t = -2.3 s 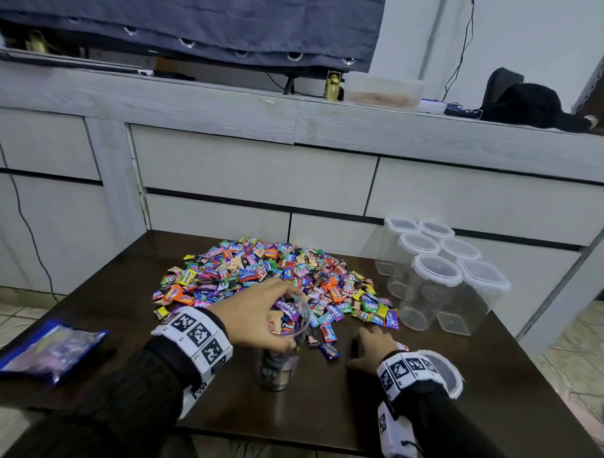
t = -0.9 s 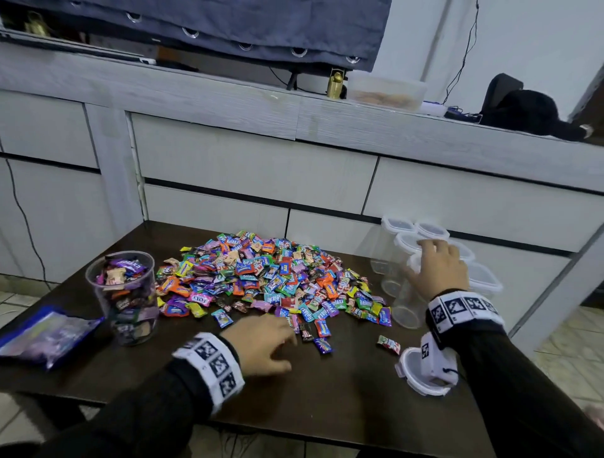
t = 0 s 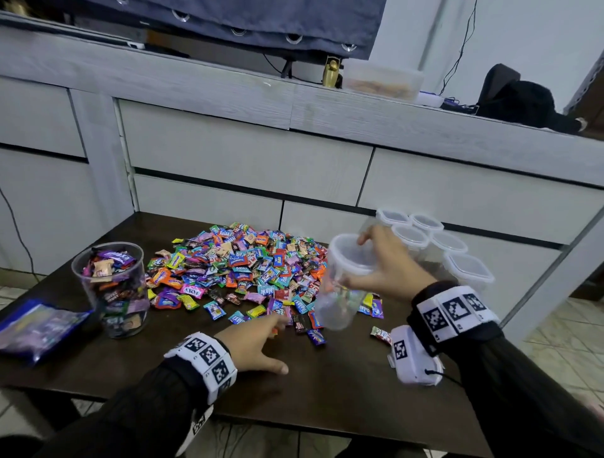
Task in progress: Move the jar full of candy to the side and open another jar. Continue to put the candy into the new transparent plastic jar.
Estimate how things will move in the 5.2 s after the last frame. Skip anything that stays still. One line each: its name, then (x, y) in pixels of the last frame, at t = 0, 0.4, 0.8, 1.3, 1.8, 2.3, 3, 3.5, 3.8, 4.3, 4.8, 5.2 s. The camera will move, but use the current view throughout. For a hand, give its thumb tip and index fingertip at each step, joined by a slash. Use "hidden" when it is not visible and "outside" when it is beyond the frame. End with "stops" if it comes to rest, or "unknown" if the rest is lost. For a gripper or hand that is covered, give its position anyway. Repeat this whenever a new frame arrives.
tall clear round plastic jar: (342, 285) (288, 340) (288, 339) (291, 338) (289, 336) (285, 333) (287, 333) (290, 335) (295, 341) (298, 341) (299, 348) (299, 348)
round clip-on plastic lid: (353, 253) (295, 309) (293, 310) (296, 308) (295, 306) (291, 302) (295, 302) (306, 271) (392, 315) (416, 356) (429, 355) (429, 355)
left hand: (289, 371)/(291, 317) (281, 361)/(287, 283) (290, 356)/(297, 305) (292, 357)/(297, 305) (290, 352)/(288, 295) (293, 347)/(297, 298) (296, 346)/(298, 300) (297, 354)/(297, 297) (303, 364)/(300, 303) (291, 361)/(298, 291) (224, 288)/(188, 270) (219, 276)/(171, 262)
right hand: (342, 282)/(358, 246) (288, 346)/(297, 295) (303, 271)/(312, 297) (290, 276)/(310, 297) (299, 294)/(319, 309) (301, 268)/(312, 294) (299, 280)/(328, 289) (286, 284)/(295, 253) (369, 324)/(394, 297) (389, 363)/(418, 332) (374, 325)/(370, 321) (339, 299)/(372, 288)

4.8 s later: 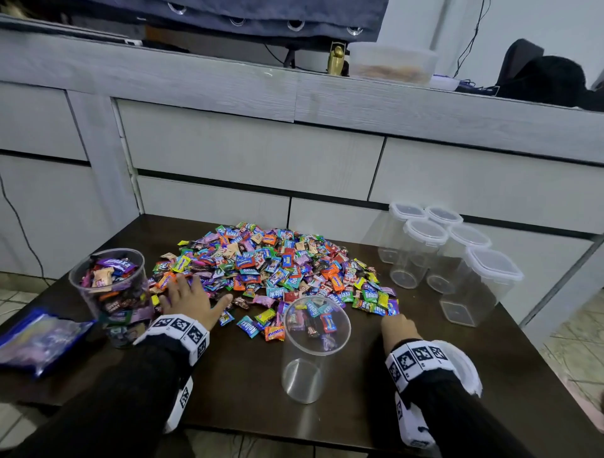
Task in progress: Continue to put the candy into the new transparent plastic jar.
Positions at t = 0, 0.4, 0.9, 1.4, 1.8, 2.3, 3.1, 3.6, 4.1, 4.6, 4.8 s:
handful of wrapped candies: hidden hidden hidden hidden (262, 292) (278, 250) (336, 303) (331, 309) (329, 309) (302, 372) (302, 372)
handful of wrapped candies: hidden hidden hidden hidden (336, 287) (350, 279) (364, 279) (365, 274) (356, 272) (359, 271) (360, 268)
left hand: (231, 292)/(193, 274) (226, 279)/(176, 266) (286, 326)/(259, 272) (272, 311)/(266, 276) (281, 292)/(261, 290) (294, 244)/(287, 253) (349, 305)/(349, 305) (339, 314)/(340, 310) (335, 315)/(342, 297) (344, 320)/(335, 318) (347, 321)/(342, 306)
right hand: (391, 327)/(386, 323) (353, 300)/(386, 287) (300, 323)/(317, 277) (324, 307)/(320, 286) (334, 298)/(330, 277) (341, 280)/(339, 271) (351, 281)/(349, 269) (348, 274)/(348, 262) (339, 274)/(338, 260) (342, 273)/(342, 261) (343, 269)/(342, 256)

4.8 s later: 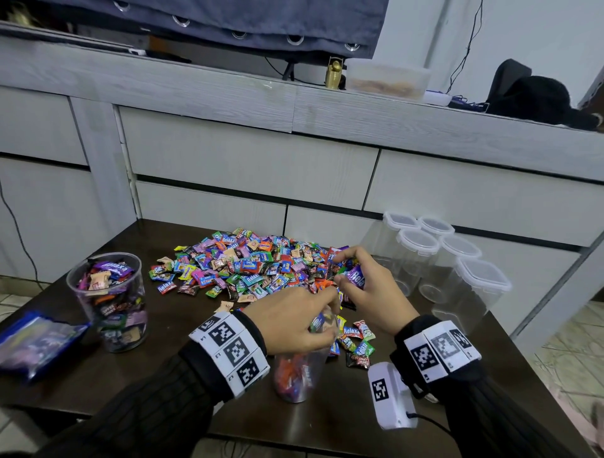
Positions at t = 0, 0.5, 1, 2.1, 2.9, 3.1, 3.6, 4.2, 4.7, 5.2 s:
tall clear round plastic jar: (301, 364) (301, 356) (298, 363) (302, 348) stops
handful of wrapped candies: (352, 276) (333, 283) (308, 323) (298, 365) hidden hidden hidden hidden hidden hidden
handful of candies with a yellow wrapper: hidden hidden hidden hidden hidden hidden (275, 304) (268, 275) (321, 267) (324, 283)
handful of wrapped candies: hidden hidden hidden hidden hidden hidden (320, 303) (340, 289) (351, 277) (355, 279)
left hand: (339, 327)/(334, 312) (326, 360)/(310, 258) (319, 358)/(322, 284) (254, 305)/(236, 285) (279, 338)/(271, 288) (274, 329)/(280, 296) (267, 320)/(274, 296) (279, 275)/(266, 263) (334, 273)/(323, 269) (335, 289)/(333, 279)
right hand: (336, 276)/(335, 264) (316, 281)/(316, 268) (290, 325)/(295, 322) (340, 339)/(377, 316) (280, 336)/(305, 288) (294, 327)/(299, 292) (309, 317)/(314, 302) (334, 293)/(332, 282) (345, 278)/(345, 271) (347, 282)/(348, 276)

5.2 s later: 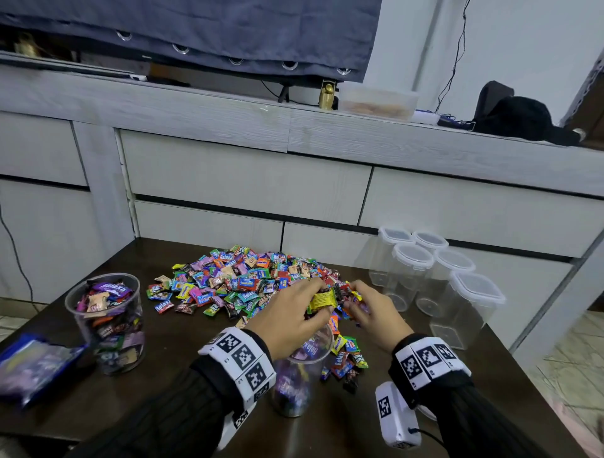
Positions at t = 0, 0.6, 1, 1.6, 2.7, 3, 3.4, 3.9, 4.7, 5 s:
tall clear round plastic jar: (299, 368) (299, 368) (299, 368) (299, 368) (299, 368) (303, 360) (300, 363) (301, 363) (301, 360) (304, 353)
handful of candies with a yellow wrapper: (321, 300) (323, 308) (326, 311) (327, 327) (300, 365) hidden hidden hidden hidden hidden
handful of wrapped candies: (351, 296) (354, 296) (357, 293) (355, 292) (358, 287) (346, 275) (313, 298) (304, 318) (303, 332) (302, 357)
left hand: (331, 306)/(329, 296) (328, 315)/(325, 292) (331, 320)/(331, 298) (319, 328)/(327, 311) (335, 335)/(331, 314) (333, 353)/(324, 284) (320, 358)/(300, 272) (324, 350)/(308, 274) (320, 351)/(310, 301) (279, 292)/(277, 280)
right hand: (343, 298)/(344, 292) (346, 298)/(347, 289) (349, 293)/(349, 286) (348, 294)/(348, 286) (349, 287)/(349, 281) (337, 276)/(336, 273) (307, 301)/(302, 289) (293, 329)/(292, 311) (289, 326)/(292, 316) (347, 300)/(358, 288)

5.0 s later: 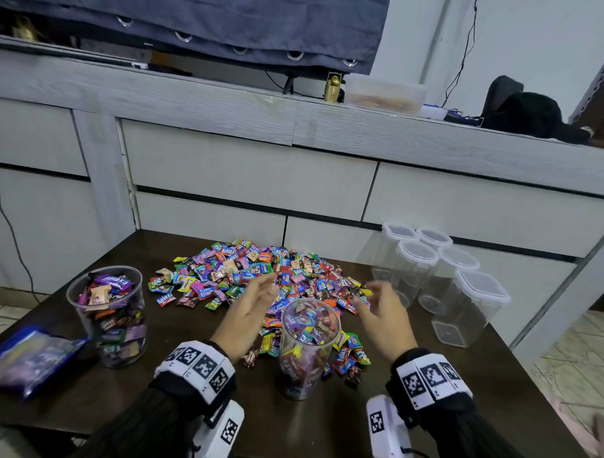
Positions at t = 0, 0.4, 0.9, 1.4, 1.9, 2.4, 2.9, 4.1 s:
handful of wrapped candies: hidden hidden hidden hidden hidden (278, 304) (280, 282) (313, 317)
handful of wrapped candies: hidden hidden hidden hidden hidden (325, 307) (349, 289) (350, 291)
left hand: (283, 288)/(281, 276) (268, 355)/(245, 306) (284, 347)/(278, 296) (272, 322)/(280, 300) (280, 311)/(277, 290) (283, 324)/(289, 300) (286, 283)/(288, 275) (309, 315)/(322, 304)
right hand: (352, 296)/(363, 285) (329, 368)/(357, 328) (286, 329)/(313, 300) (315, 318)/(320, 306) (307, 318)/(320, 305) (306, 331)/(311, 314) (343, 295)/(342, 286) (346, 296)/(347, 287)

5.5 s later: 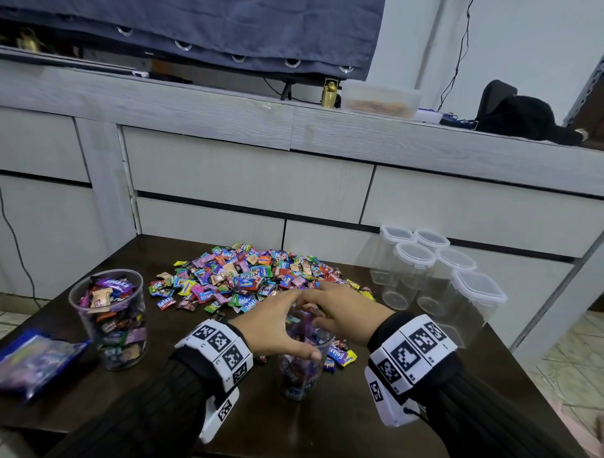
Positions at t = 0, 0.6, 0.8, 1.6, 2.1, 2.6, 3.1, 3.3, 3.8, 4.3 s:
handful of wrapped candies: (314, 307) (304, 315) (303, 328) stops
handful of wrapped candies: hidden hidden hidden hidden hidden hidden (263, 307) (258, 306) (265, 288) (295, 267)
handful of wrapped candies: hidden hidden hidden hidden hidden hidden (316, 306) (322, 305) (338, 300) (345, 291)
left hand: (321, 355)/(315, 304) (322, 352)/(319, 293) (322, 353)/(323, 284) (310, 343)/(314, 286) (265, 354)/(242, 307) (272, 342)/(263, 298) (267, 321)/(267, 303) (265, 312)/(263, 299) (275, 289)/(267, 279) (309, 268)/(303, 255)
right hand: (312, 318)/(295, 300) (297, 340)/(292, 300) (307, 303)/(298, 297) (344, 286)/(334, 282) (319, 361)/(335, 329) (295, 329)/(302, 297) (302, 319)/(307, 306) (312, 320)/(312, 306) (340, 307)/(328, 298) (345, 297)/(335, 287)

